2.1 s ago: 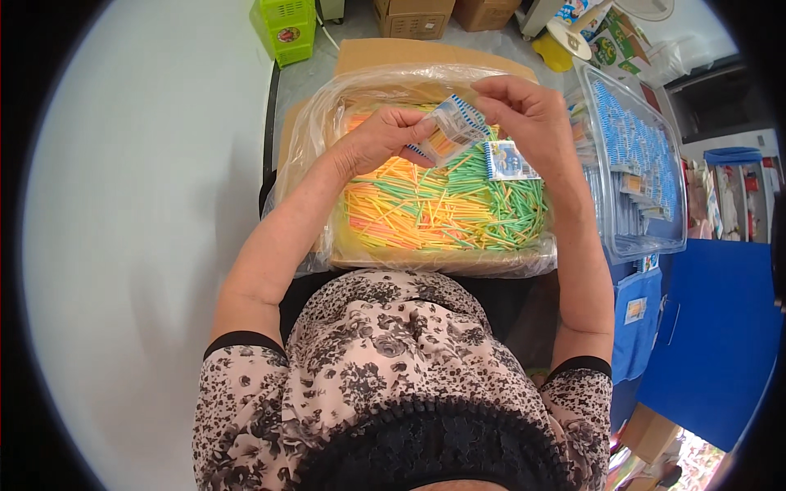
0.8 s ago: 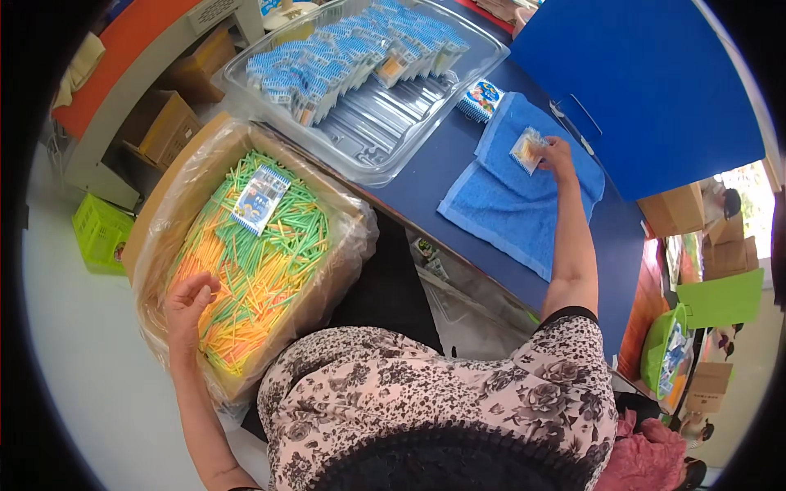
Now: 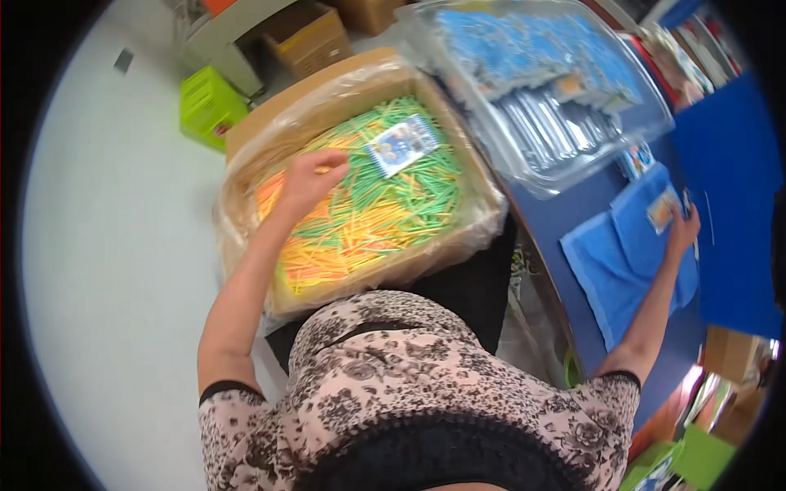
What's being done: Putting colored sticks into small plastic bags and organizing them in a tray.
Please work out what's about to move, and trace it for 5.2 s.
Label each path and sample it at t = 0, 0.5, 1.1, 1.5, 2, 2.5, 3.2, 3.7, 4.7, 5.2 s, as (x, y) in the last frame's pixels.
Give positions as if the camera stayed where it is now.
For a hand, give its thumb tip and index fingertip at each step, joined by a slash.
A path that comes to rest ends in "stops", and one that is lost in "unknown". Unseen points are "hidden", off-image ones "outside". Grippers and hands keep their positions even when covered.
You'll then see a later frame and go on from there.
small blue-striped plastic bag: (663, 210) (652, 197) (647, 206) stops
small blue-striped plastic bag: hidden hidden (365, 161) (334, 166) (287, 139) (244, 158) (246, 159) (293, 158) (303, 168) (305, 164)
stack of empty plastic bags: (402, 145) (402, 138) (344, 167) (304, 173) (387, 141) (330, 165) stops
bundle of orange sticks: hidden hidden hidden hidden hidden hidden (309, 172) (314, 106) (287, 137) (280, 122)
left hand: (349, 169)/(345, 159) (398, 144)/(380, 126) (361, 173)/(362, 152) (325, 166)/(335, 166) (275, 136)/(292, 135) (234, 162)/(242, 157) (235, 160)/(242, 153) (286, 171)/(288, 162) (297, 176)/(302, 168) (296, 175)/(303, 166)
right hand: (675, 205)/(689, 202) (647, 208)/(657, 192) (378, 164)/(387, 157) (348, 156)/(348, 145) (432, 114)/(434, 98) (313, 194)/(314, 189) (315, 180)/(319, 176) (304, 105)/(306, 105) (279, 143)/(285, 142) (272, 128)/(277, 126)

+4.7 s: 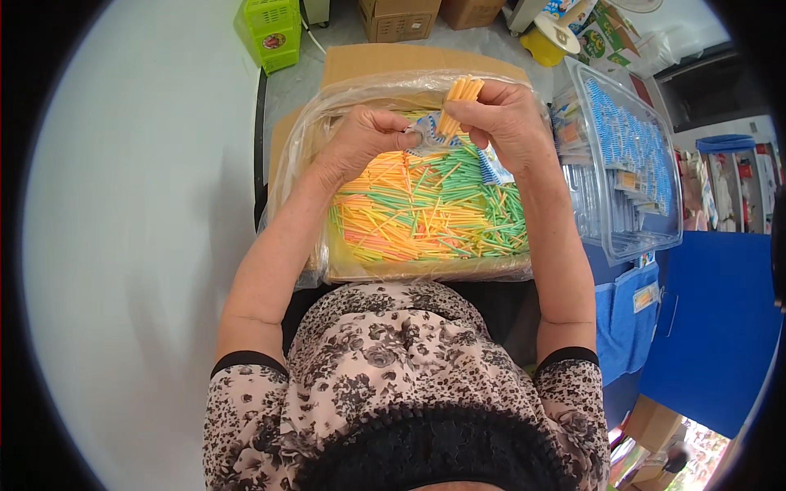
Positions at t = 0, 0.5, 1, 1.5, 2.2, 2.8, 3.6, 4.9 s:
small blue-striped plastic bag: (426, 134) (430, 131) (432, 136) (424, 125) (422, 116) (416, 118) (395, 89) (402, 100)
bundle of orange sticks: (458, 106) (468, 90) (458, 97) (451, 98) (431, 106) (420, 126) (400, 98) (404, 110)
left hand: (418, 138)/(422, 132) (418, 137)/(424, 131) (419, 141)/(424, 137) (416, 125)/(423, 124) (412, 113)/(427, 115) (408, 113)/(425, 112) (381, 88)/(398, 81) (389, 96)/(408, 93)
right hand: (450, 106)/(449, 107) (458, 90)/(458, 90) (447, 100)/(447, 99) (439, 110)/(439, 97) (468, 54)/(436, 75) (426, 80)/(411, 72) (392, 179)/(395, 173) (498, 91)/(489, 83)

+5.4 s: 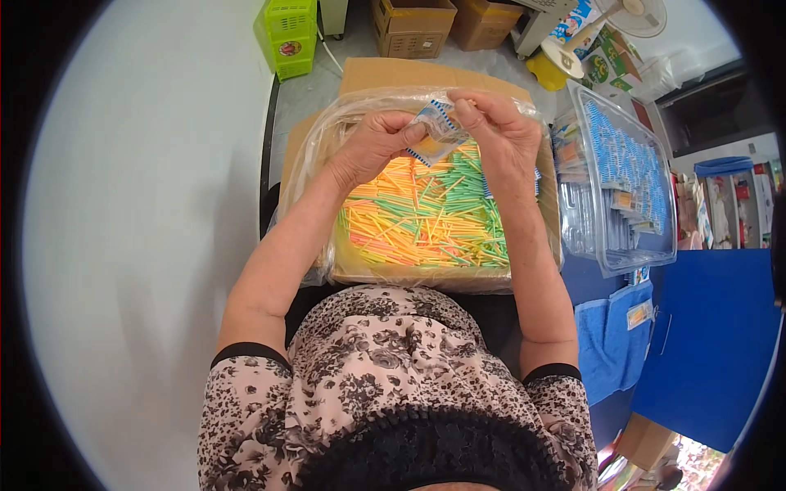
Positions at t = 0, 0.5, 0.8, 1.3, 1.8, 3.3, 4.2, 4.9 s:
small blue-striped plastic bag: (435, 131) (434, 127) (457, 163) (636, 313) (639, 306) (634, 311) stops
small blue-striped plastic bag: hidden hidden hidden hidden (498, 169) (382, 106) (360, 97) (414, 181)
bundle of orange sticks: (429, 142) (428, 134) (453, 171) (632, 315) hidden hidden hidden hidden
left hand: (423, 125)/(436, 129) (426, 144)/(434, 133) (425, 172)/(432, 158) (403, 154)/(407, 144) (492, 170)/(483, 149) (370, 94)/(382, 105) (347, 94)/(355, 93) (414, 167)/(421, 169)
right hand: (461, 109)/(460, 94) (442, 127)/(444, 108) (476, 182)/(477, 162) (641, 315)/(647, 307) (628, 306)/(642, 299) (396, 196)/(397, 193) (346, 181)/(346, 182) (425, 146)/(422, 148)

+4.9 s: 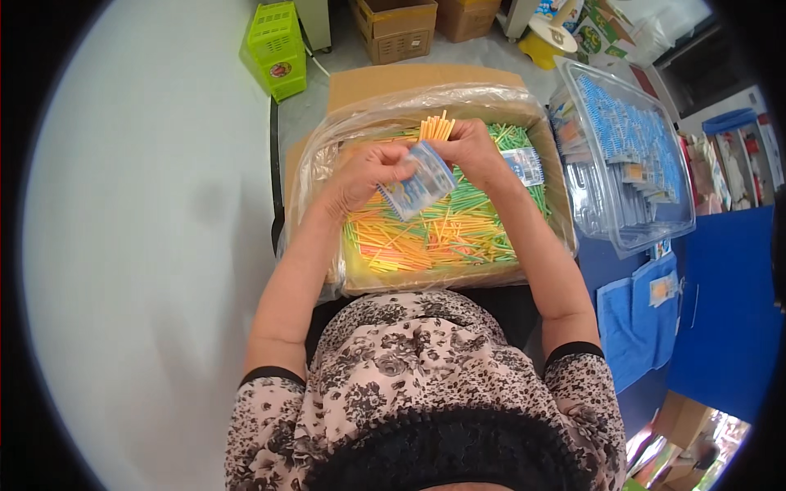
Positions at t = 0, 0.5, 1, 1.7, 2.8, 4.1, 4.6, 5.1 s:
small blue-striped plastic bag: (416, 180) (435, 194) (440, 188) (441, 191) (436, 171) (445, 170) (436, 156) (548, 237)
bundle of orange sticks: (436, 130) (432, 145) (430, 136) (436, 144) (474, 193) (470, 147) (431, 169) (547, 244)
a few orange sticks: hidden hidden hidden hidden (411, 133) (411, 140) (399, 131) (384, 134)
left hand: (414, 167)/(422, 168) (430, 186)/(433, 183) (431, 177)/(439, 167) (433, 182)/(438, 177) (430, 166)/(437, 168) (432, 175)/(437, 167) (425, 159)/(433, 158) (402, 156)/(408, 154)
right hand: (423, 144)/(421, 147) (420, 157)/(419, 156) (419, 146)/(423, 140) (430, 137)/(438, 140) (457, 174)/(464, 186) (451, 124)/(461, 136) (458, 126)/(459, 115) (572, 241)/(578, 222)

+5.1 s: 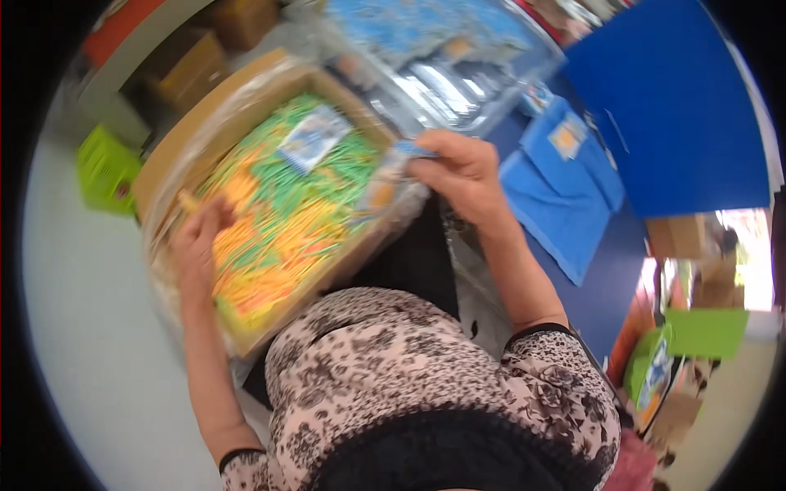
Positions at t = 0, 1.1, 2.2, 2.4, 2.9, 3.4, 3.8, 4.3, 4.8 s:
small blue-striped plastic bag: (388, 182) (566, 147) stops
small blue-striped plastic bag: hidden hidden (314, 125) (313, 124) (313, 132) (142, 194) (123, 261) (132, 271) (235, 260)
bundle of orange sticks: (381, 194) (557, 152) (557, 152) (557, 152) (557, 152) hidden hidden hidden hidden
left hand: (213, 209)/(222, 199) (221, 244)/(214, 241) (307, 121)/(299, 117) (303, 113)/(299, 111) (297, 124)/(298, 122) (137, 203)/(146, 194) (128, 269)/(135, 259) (133, 278)/(139, 265) (217, 272)/(221, 265)
right hand: (412, 170)/(404, 147) (374, 204)/(366, 193) (368, 149)/(364, 135) (367, 149)/(363, 136) (336, 123)/(344, 99) (225, 190)/(228, 182) (221, 233)/(216, 228) (204, 215)/(203, 214) (227, 222)/(240, 231)

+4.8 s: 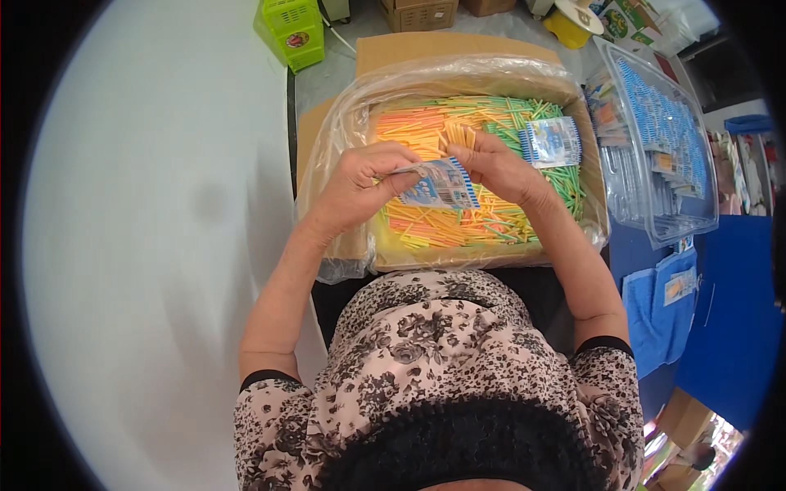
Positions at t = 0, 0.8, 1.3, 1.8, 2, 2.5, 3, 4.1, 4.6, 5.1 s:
small blue-striped plastic bag: (437, 184) (436, 223) (442, 211) (448, 193) (453, 180) (449, 170) (481, 148) (498, 163) (505, 182) (512, 197)
bundle of orange sticks: (459, 139) (508, 164) (500, 176) (510, 188) (524, 190) (540, 182) (552, 169) (544, 165) (538, 168) (540, 160)
left hand: (411, 179)/(419, 177) (425, 213)/(422, 209) (428, 207)/(420, 202) (435, 196)/(429, 198) (445, 182)/(449, 185) (440, 173)/(448, 171) (470, 152)/(476, 153) (484, 173)/(488, 165) (486, 190)/(492, 184) (499, 198)/(510, 190)
right hand: (449, 149)/(447, 163) (499, 177)/(490, 175) (497, 164)/(502, 192) (518, 147)/(524, 186) (551, 137)/(541, 176) (550, 150)/(537, 162) (626, 112)/(594, 150) (602, 94)/(573, 141) (561, 94)/(550, 141) (586, 92)/(563, 136)

